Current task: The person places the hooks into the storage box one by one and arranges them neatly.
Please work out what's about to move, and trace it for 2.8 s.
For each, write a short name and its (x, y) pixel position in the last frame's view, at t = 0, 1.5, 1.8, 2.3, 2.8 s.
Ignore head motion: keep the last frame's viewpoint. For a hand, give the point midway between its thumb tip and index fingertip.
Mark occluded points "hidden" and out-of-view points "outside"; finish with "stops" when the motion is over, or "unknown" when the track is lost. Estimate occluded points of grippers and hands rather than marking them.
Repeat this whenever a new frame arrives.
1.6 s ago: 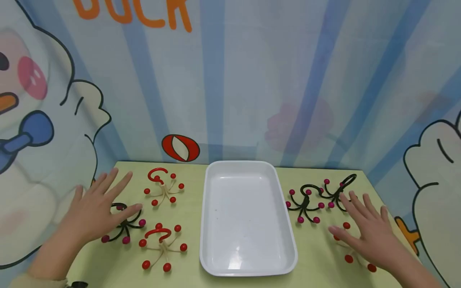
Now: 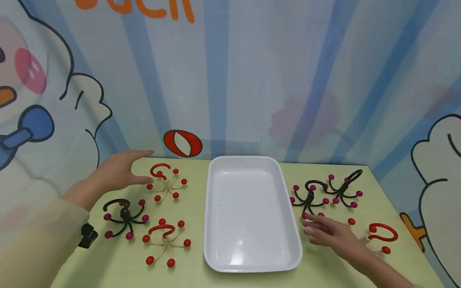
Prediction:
red and cream multi-prong hook: (167, 185) (166, 185) (166, 185) (171, 175) (193, 165)
left hand: (160, 165) (166, 167) (167, 166) (171, 155) (191, 142)
right hand: (298, 215) (289, 228) stops

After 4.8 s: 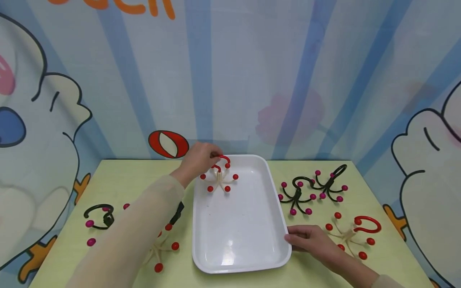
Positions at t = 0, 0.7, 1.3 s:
left hand: (222, 157) (218, 153) (199, 150)

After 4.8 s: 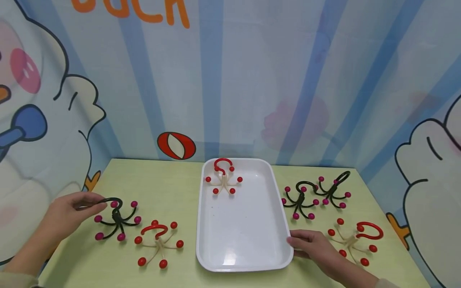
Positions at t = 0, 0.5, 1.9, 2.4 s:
black hook with magenta balls: (117, 217) (113, 204) (187, 162) (213, 159)
left hand: (116, 199) (115, 183) (188, 140) (214, 137)

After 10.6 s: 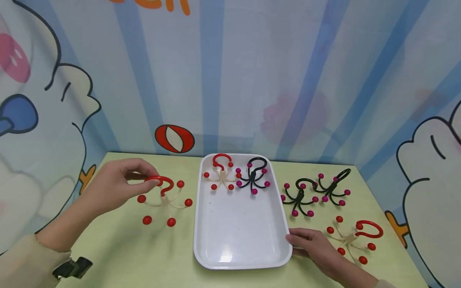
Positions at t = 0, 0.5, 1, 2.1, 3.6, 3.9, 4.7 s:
red and cream multi-prong hook: (164, 200) (199, 192) (218, 189) (222, 197) stops
left hand: (163, 179) (197, 168) (217, 166) (224, 176) (223, 178) (223, 177) (208, 177)

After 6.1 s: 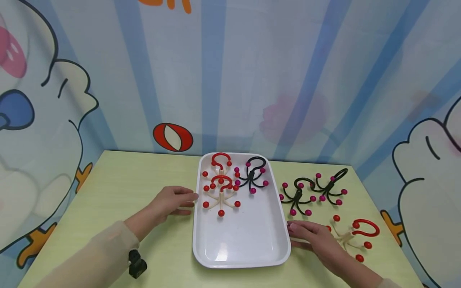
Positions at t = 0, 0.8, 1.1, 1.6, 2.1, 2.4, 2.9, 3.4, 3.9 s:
right hand: (283, 218) (293, 188) (298, 176) (300, 172) (299, 175) (298, 176) stops

